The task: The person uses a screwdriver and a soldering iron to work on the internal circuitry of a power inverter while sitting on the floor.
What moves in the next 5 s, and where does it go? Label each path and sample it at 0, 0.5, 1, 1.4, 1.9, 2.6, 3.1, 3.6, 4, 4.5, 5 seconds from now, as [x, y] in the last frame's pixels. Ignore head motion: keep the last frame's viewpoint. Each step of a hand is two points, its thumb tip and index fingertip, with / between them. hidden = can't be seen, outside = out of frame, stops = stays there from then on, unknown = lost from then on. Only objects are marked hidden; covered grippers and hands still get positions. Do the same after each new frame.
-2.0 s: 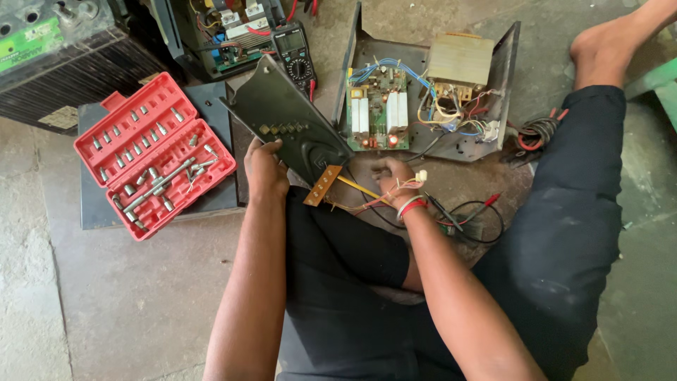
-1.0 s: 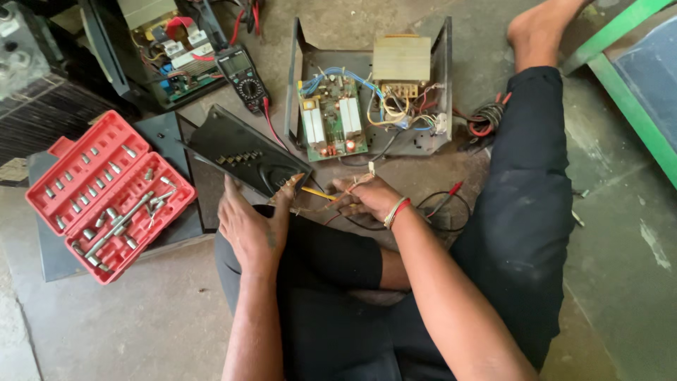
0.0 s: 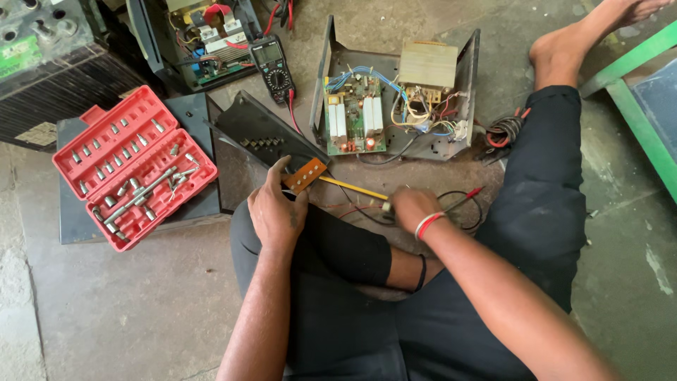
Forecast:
small orange LED circuit board with wires: [305, 176] [307, 175] [310, 175] [316, 173] [301, 175] [300, 173] [312, 170] [293, 176] [306, 168] [283, 164] [289, 160]
small cleaning brush: hidden [401, 200] [439, 177] [332, 178] [345, 159] [343, 158] [358, 177] [348, 160] [371, 151] [330, 169] [326, 159]
left hand: [305, 193]/[285, 157] [301, 194]/[284, 157] [306, 193]/[288, 158] [307, 195]/[292, 159] [302, 188]/[285, 156] [296, 186]/[288, 159] [297, 186]/[289, 158] [297, 185]/[285, 158] [296, 178]/[286, 163] [275, 152]/[273, 160] [273, 152]/[270, 154]
right hand: [402, 206]/[396, 204] [393, 212]/[397, 202] [450, 169]/[455, 163] [367, 176]/[358, 172] [366, 159]/[362, 154] [371, 157]/[366, 154] [369, 161]/[371, 158] [377, 157]/[367, 156] [382, 152]/[378, 151] [348, 176]/[343, 169] [343, 179]/[341, 166]

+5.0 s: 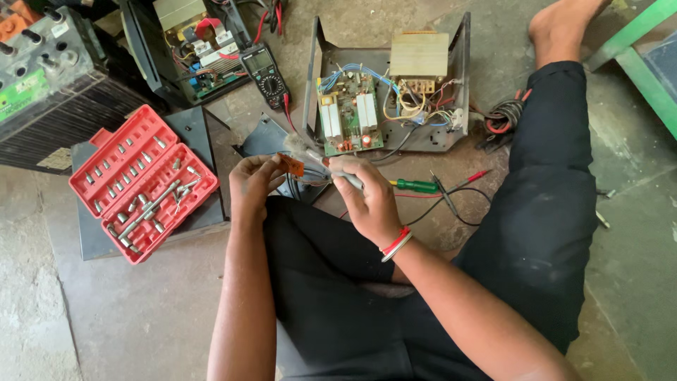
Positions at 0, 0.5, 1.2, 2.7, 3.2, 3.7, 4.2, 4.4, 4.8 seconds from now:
black plastic front panel: [277, 155] [277, 155] [277, 155] [281, 158] [254, 136] [311, 126] [364, 133] [366, 125] [380, 122]
small orange LED circuit board with wires: [290, 165] [285, 165] [295, 157] [300, 162] [306, 156] [394, 155] [429, 159] [444, 155] [439, 179]
small cleaning brush: [319, 162] [306, 174] [379, 159] hidden hidden hidden hidden hidden hidden
left hand: [274, 159]/[272, 161] [268, 163]/[279, 157] [273, 163]/[275, 151] [277, 184]/[275, 180] [249, 160]/[239, 156] [301, 166]/[304, 146] [352, 168]/[360, 148] [357, 169]/[363, 146] [370, 173]/[372, 151]
right hand: [338, 180]/[335, 168] [323, 193]/[319, 177] [384, 163]/[381, 154] [341, 191]/[339, 185] [348, 188]/[347, 182] [430, 212]/[418, 189] [460, 183]/[451, 165] [483, 161]/[463, 162] [468, 167]/[463, 154]

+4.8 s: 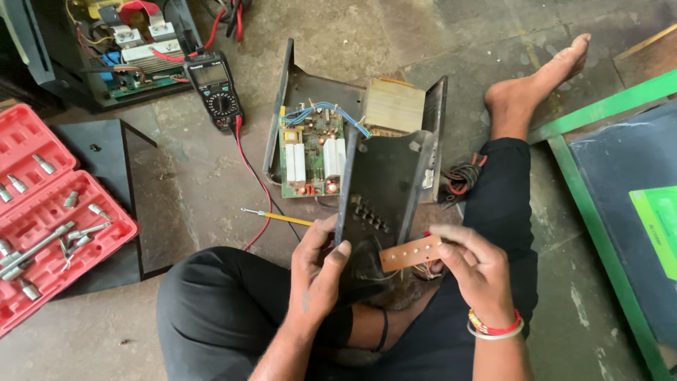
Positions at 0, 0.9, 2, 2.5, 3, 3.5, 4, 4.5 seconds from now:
black plastic front panel: [379, 212] [393, 220] [403, 265] [408, 243] [390, 208] [397, 206] [424, 221] [431, 227]
small orange LED circuit board with wires: [411, 253] [410, 245] [419, 259] [431, 246] [427, 250] [452, 246] [449, 240] [446, 240]
left hand: [345, 246]/[348, 218] [354, 252]/[373, 218] [379, 264]/[393, 251] [371, 255]/[383, 234] [373, 258]/[366, 217] [390, 271]/[378, 220] [408, 290]/[405, 238] [417, 295]/[413, 243]
right hand: [443, 248]/[437, 230] [441, 239]/[434, 233] [427, 233]/[425, 227] [463, 238]/[461, 215] [439, 246]/[444, 229] [470, 248]/[477, 234] [468, 240]/[477, 234] [453, 240]/[462, 239]

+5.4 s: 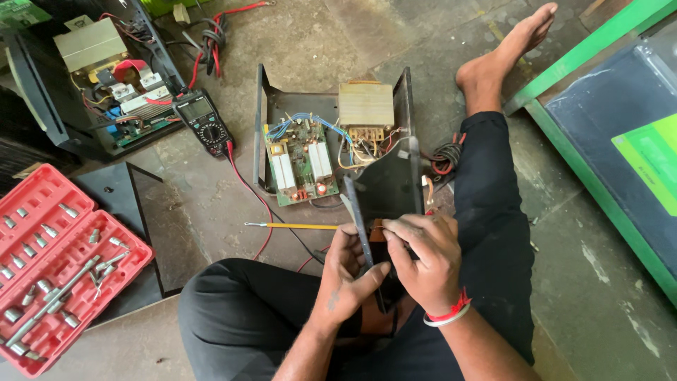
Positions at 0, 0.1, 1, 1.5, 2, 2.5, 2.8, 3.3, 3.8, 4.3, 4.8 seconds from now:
black plastic front panel: [386, 217] [382, 221] [381, 228] [381, 231] [369, 231] [359, 228] [355, 229] [357, 228] [154, 255] [109, 311] [192, 266]
small orange LED circuit board with wires: [381, 231] [374, 231] [370, 233] [367, 232] [355, 231] [354, 231] [352, 231] [353, 232] [145, 261] [45, 330] [170, 269]
open inverter chassis with transformer and green circuit board: [335, 138] [335, 138] [335, 138] [335, 138] [335, 138] [335, 138] [335, 138] [335, 138] [335, 138] [335, 138] [343, 156]
left hand: [387, 269]/[374, 229] [382, 260]/[372, 226] [368, 253]/[368, 226] [367, 249]/[367, 225] [359, 240]/[359, 223] [345, 236]/[347, 216] [342, 237]/[348, 216] [349, 234]/[349, 220] [130, 269]/[151, 262] [99, 336]/[105, 283] [159, 280]/[164, 256]
right hand: [388, 229]/[388, 221] [383, 234]/[382, 222] [376, 244]/[378, 217] [377, 248]/[375, 217] [371, 258]/[370, 220] [382, 247]/[389, 217] [378, 251]/[385, 215] [377, 251]/[384, 215] [394, 234]/[396, 211] [395, 176]/[407, 145] [247, 220]/[247, 204]

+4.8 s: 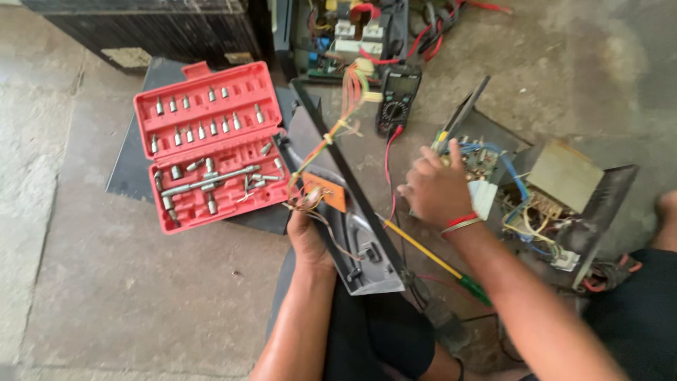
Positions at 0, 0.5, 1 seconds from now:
black plastic front panel: [341, 201] [348, 191] [350, 190]
small orange LED circuit board with wires: [323, 192] [337, 186] [339, 187]
open inverter chassis with transformer and green circuit board: [524, 190] [517, 175] [514, 174]
left hand: [312, 196]/[321, 177] [327, 187]/[337, 172] [327, 193]/[342, 170]
right hand: [398, 189]/[407, 176] [429, 198]/[418, 178] [445, 170]/[445, 139]

